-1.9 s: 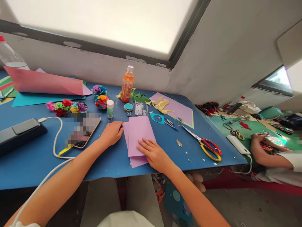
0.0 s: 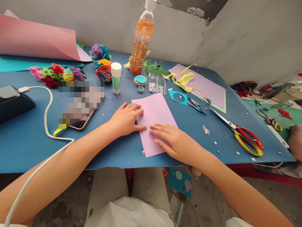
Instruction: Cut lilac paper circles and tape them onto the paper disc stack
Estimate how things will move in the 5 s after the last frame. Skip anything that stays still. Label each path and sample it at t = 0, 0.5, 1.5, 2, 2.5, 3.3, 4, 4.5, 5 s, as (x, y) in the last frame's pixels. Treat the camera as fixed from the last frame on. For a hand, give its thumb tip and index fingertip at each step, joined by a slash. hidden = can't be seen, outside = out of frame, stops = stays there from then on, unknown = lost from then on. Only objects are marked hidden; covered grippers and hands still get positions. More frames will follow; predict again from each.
folded lilac paper sheet: (156, 123) (156, 127) (157, 129) (170, 144) (177, 129) (185, 133) (158, 141) stops
green and white glue stick: (116, 79) (116, 79) (116, 79) (116, 79) (116, 79) (116, 79) (116, 79) (117, 82) (120, 85)
left hand: (146, 127)/(142, 115) (146, 126)/(142, 116) (172, 112)/(166, 99) (166, 117)/(157, 111) (146, 120)/(145, 117) (150, 128)/(159, 124) (134, 109)/(135, 117) (132, 92)/(110, 71) (128, 87)/(122, 80)
right hand: (155, 138)/(147, 129) (158, 121)/(162, 106) (186, 161)/(179, 150) unknown

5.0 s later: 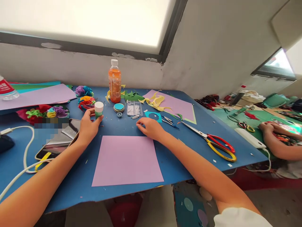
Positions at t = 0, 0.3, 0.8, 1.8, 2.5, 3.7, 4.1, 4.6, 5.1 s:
green and white glue stick: (99, 113) (116, 122) (122, 129) (109, 112) (108, 121) (115, 139) (118, 139) (119, 137) (120, 135)
blue and silver drawing compass: (169, 122) (169, 122) (169, 122) (169, 122) (169, 122) (169, 122) (169, 122) (167, 119) (176, 113)
small grey blade piece: (181, 143) (181, 143) (181, 143) (181, 143) (181, 143) (180, 146) (170, 130) (144, 130) (144, 130)
left hand: (103, 115)/(98, 110) (118, 125)/(115, 120) (119, 132)/(119, 127) (108, 121)/(105, 113) (105, 127)/(105, 122) (115, 140)/(110, 141) (117, 141)/(112, 143) (118, 138)/(113, 140) (125, 135)/(121, 132)
right hand: (138, 125)/(137, 126) (135, 127)/(133, 129) (135, 125)/(133, 127) (139, 118)/(136, 115) (135, 130)/(133, 132) (180, 147)/(184, 148) (171, 129)/(172, 132) (162, 120)/(166, 119) (166, 112)/(169, 113)

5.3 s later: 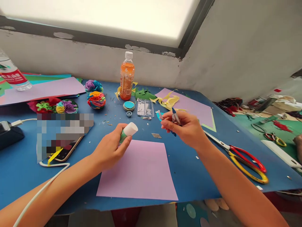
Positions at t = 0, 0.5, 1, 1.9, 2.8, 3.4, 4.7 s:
green and white glue stick: (127, 132) (133, 142) (129, 137) (129, 136) (127, 135) (127, 134) (127, 151)
blue and silver drawing compass: (175, 120) (162, 142) (159, 146) (157, 142) (155, 139) (157, 138) (156, 147)
left hand: (131, 135)/(129, 130) (135, 148)/(139, 137) (135, 143)/(136, 133) (133, 139)/(134, 130) (133, 138)/(134, 129) (133, 138)/(134, 130) (141, 149)/(131, 141)
right hand: (160, 121)/(162, 120) (150, 144)/(146, 142) (155, 147)/(145, 144) (149, 143)/(142, 139) (147, 140)/(141, 138) (149, 139)/(143, 137) (149, 148)/(141, 143)

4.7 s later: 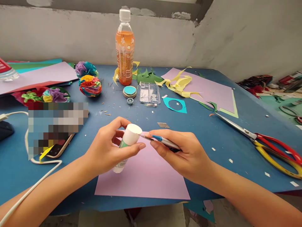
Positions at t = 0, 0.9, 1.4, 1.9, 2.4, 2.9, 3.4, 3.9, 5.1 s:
green and white glue stick: (126, 147) (119, 157) (119, 161) (119, 159) (125, 148) (125, 145) (126, 145) (115, 133) (137, 152)
blue and silver drawing compass: (165, 143) (158, 143) (157, 144) (157, 145) (157, 144) (157, 144) (156, 142) (159, 139) (149, 131)
left hand: (144, 145)/(131, 133) (140, 146)/(132, 147) (137, 149)/(132, 149) (136, 149)/(134, 148) (135, 143)/(133, 147) (135, 142)/(127, 145) (137, 144)/(126, 146) (136, 132)/(125, 131) (143, 157)/(153, 147)
right hand: (155, 143)/(144, 137) (155, 141)/(141, 137) (155, 140)/(140, 139) (154, 141)/(139, 138) (156, 140)/(140, 137) (156, 139)/(141, 135) (155, 137)/(143, 133) (156, 139)/(143, 135) (141, 147)/(132, 153)

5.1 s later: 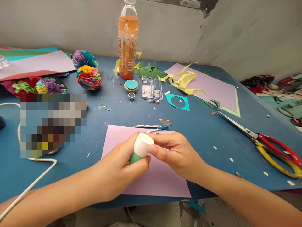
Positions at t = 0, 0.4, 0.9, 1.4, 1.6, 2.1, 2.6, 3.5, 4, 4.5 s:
green and white glue stick: (140, 150) (141, 152) (132, 159) (143, 136) (144, 138) (155, 146) (151, 143) (147, 143) (153, 135) (152, 137)
left hand: (147, 156)/(157, 145) (145, 159)/(153, 145) (149, 155)/(149, 153) (145, 144)/(149, 133) (151, 149)/(150, 132) (149, 160)/(151, 134) (149, 152)/(151, 135) (150, 147)/(144, 133) (131, 117)/(139, 124) (134, 134)/(139, 109)
right hand: (145, 145)/(135, 151) (142, 147)/(141, 158) (150, 144)/(132, 145) (158, 129)/(158, 147) (154, 140)/(151, 124) (155, 146)/(151, 134) (153, 142)/(147, 133) (150, 141)/(144, 132) (152, 142)/(148, 126) (152, 141)/(147, 125)

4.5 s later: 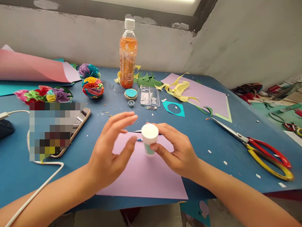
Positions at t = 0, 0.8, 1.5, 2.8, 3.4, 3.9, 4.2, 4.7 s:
green and white glue stick: (150, 140) (147, 140) (143, 148) (136, 150) (139, 152) stops
blue and silver drawing compass: (139, 135) (139, 135) (150, 131) (201, 154) (193, 150) (194, 155) (190, 152) (191, 156)
left hand: (134, 138)/(138, 116) (145, 153)/(136, 108) (149, 156)/(147, 141) (143, 162)/(146, 142) (143, 166)/(151, 145) (144, 168)/(152, 146) stops
right hand: (150, 143)/(145, 130) (147, 149)/(145, 132) (146, 137)/(144, 129) (175, 157)/(168, 152) (165, 151)/(165, 153) (163, 154)/(164, 156) (164, 152)/(165, 156) (165, 154)/(163, 156)

